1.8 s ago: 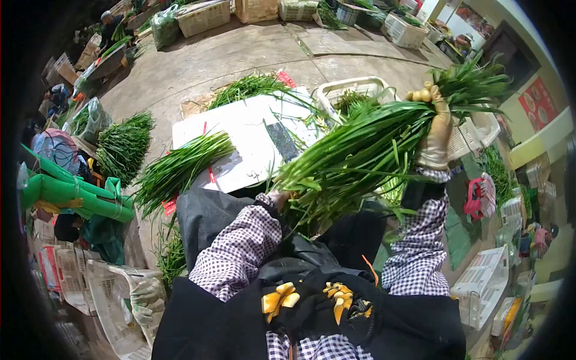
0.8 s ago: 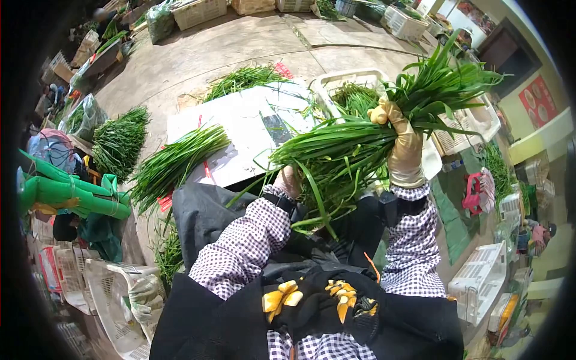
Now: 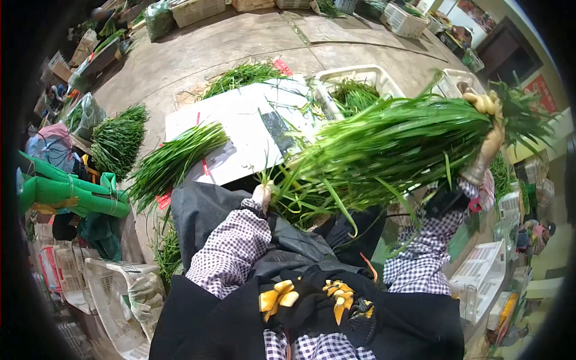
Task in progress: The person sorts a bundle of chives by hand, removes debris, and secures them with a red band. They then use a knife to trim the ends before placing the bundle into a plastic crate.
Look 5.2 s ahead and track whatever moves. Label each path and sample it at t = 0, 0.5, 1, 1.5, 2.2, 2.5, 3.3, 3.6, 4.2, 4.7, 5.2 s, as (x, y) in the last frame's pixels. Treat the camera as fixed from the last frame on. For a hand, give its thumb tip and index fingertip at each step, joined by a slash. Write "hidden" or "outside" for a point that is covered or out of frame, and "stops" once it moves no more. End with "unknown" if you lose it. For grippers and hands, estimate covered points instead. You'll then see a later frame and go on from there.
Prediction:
bundle of green chives: (409, 139) (386, 136) (387, 139) (402, 132) (387, 147) (388, 147) (385, 157) (404, 148) (384, 153) stops
left hand: (274, 179)/(282, 182) (300, 175)/(314, 175) (308, 173)/(324, 174) (303, 199)/(307, 195) (306, 163)/(304, 161) (305, 170)/(302, 163) (314, 185)/(315, 185) (291, 193)/(292, 192) (306, 178)/(316, 170) (303, 177)/(312, 164) (295, 170)/(306, 168)
right hand: (490, 101)/(483, 103) (442, 98)/(436, 101) (439, 100)/(433, 102) (456, 96)/(451, 102) (435, 108)/(421, 110) (432, 115)/(417, 115) (424, 125)/(415, 137) (473, 119)/(467, 126) (431, 116)/(427, 121) stops

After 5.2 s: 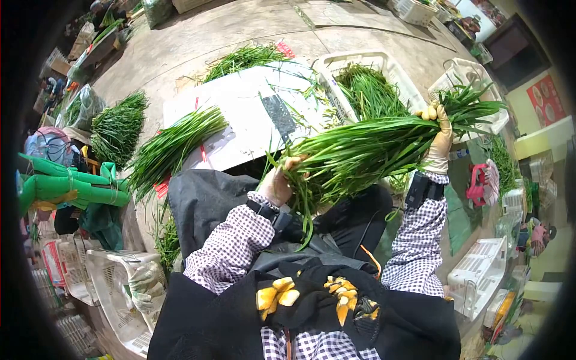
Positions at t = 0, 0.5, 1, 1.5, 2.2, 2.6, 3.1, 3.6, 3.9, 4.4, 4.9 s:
bundle of green chives: (387, 144) (405, 134) (399, 140) (397, 141) (383, 153) (387, 148) (386, 146) (387, 147) (389, 144) (410, 145) (382, 138)
left hand: (290, 161)/(302, 158) (275, 179)/(281, 177) (290, 171)/(292, 178) (297, 165)/(302, 157) (301, 189)/(313, 174) (301, 170)/(306, 155) (289, 152)/(295, 148) (285, 149)/(295, 146) (288, 151)/(298, 148) (260, 167)/(263, 168) (289, 182)/(293, 184)
right hand: (442, 107)/(435, 109) (468, 109)/(462, 113) (463, 105)/(455, 106) (459, 105)/(452, 110) (442, 106)/(437, 112) (447, 108)/(441, 115) (442, 109)/(436, 112) (442, 110)/(435, 111) (451, 112)/(439, 114) (477, 117)/(471, 118) (439, 99)/(431, 105)

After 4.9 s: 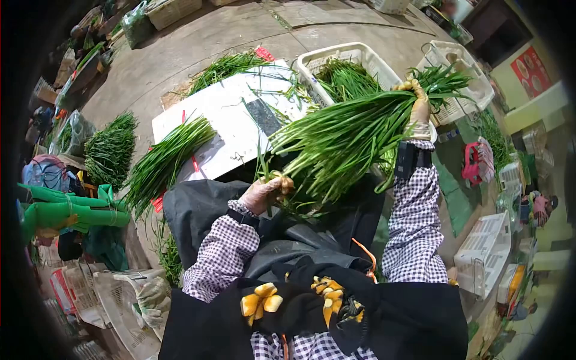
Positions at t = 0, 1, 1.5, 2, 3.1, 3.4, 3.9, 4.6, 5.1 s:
bundle of green chives: (364, 126) (358, 105) (354, 113) (357, 108) (361, 97) (343, 106) (290, 138) (240, 165) (180, 215)
left hand: (279, 179)/(284, 181) (281, 183)/(285, 180) (287, 164)/(293, 158) (274, 195)/(272, 191) (271, 198)/(268, 195) (253, 186)/(259, 186) (291, 147)/(276, 107) (206, 147)/(216, 131) (108, 216)/(107, 206)
right hand: (415, 80)/(409, 87) (416, 63)/(409, 67) (407, 69)/(400, 73) (412, 64)/(404, 69) (419, 49)/(409, 54) (376, 52)/(364, 58) (268, 119)/(264, 102) (240, 159)/(228, 93) (271, 188)/(263, 175)

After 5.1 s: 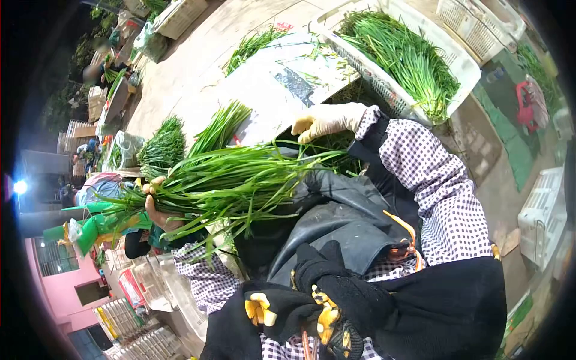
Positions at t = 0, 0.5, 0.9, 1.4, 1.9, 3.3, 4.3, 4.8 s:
bundle of green chives: (216, 184) (215, 195) (220, 202) (224, 201) (228, 200) (226, 197) stops
left hand: (150, 198)/(148, 190) (154, 222)/(151, 213) (162, 224)/(160, 220) (168, 219)/(167, 215) (174, 220)/(177, 213) (179, 213)/(185, 205) (183, 216)/(186, 208) (176, 222)/(177, 215)
right hand: (299, 143)/(291, 132) (257, 165)/(269, 160) (301, 147)/(304, 147) (281, 149)/(271, 146) (307, 123)/(307, 121) (339, 112)/(334, 102) (357, 122)/(360, 117) (268, 173)/(266, 170)

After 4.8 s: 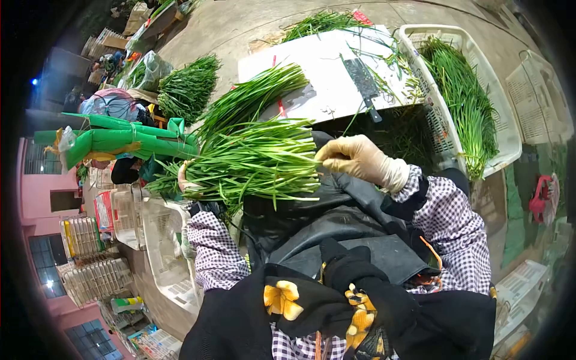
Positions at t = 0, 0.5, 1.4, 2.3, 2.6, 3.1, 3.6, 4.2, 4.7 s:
left hand: (184, 169)/(188, 162) (182, 169)/(185, 163) (176, 165)/(178, 159) (174, 162)/(174, 156) (179, 161)/(178, 156) stops
right hand: (327, 165)/(323, 160) (348, 210)/(343, 204) (315, 177)/(312, 170) (280, 182)/(280, 180) (295, 169)/(296, 161) (356, 144)/(355, 138) (337, 169)/(338, 159) (305, 175)/(308, 168) (282, 199)/(291, 186)

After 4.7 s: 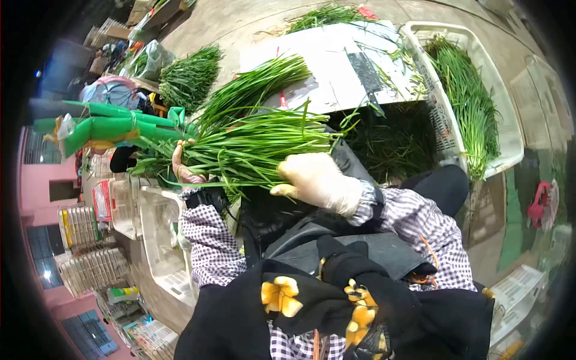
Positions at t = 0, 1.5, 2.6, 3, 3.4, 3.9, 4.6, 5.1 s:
bundle of green chives: (241, 153) (244, 158) (248, 159) (247, 163) stops
left hand: (179, 146)/(180, 141) (186, 152)/(188, 144) (191, 154)/(199, 148) (184, 157)/(184, 152) (185, 160)/(185, 154) (186, 160)/(186, 154) (188, 158)/(189, 151) (183, 162)/(184, 153)
right hand: (281, 189)/(290, 176) (307, 161)/(292, 142) (329, 124)/(326, 122) (319, 145)/(319, 138) (365, 135)/(368, 131) (297, 150)/(292, 149) (312, 131)/(307, 125) (288, 134)/(284, 126)

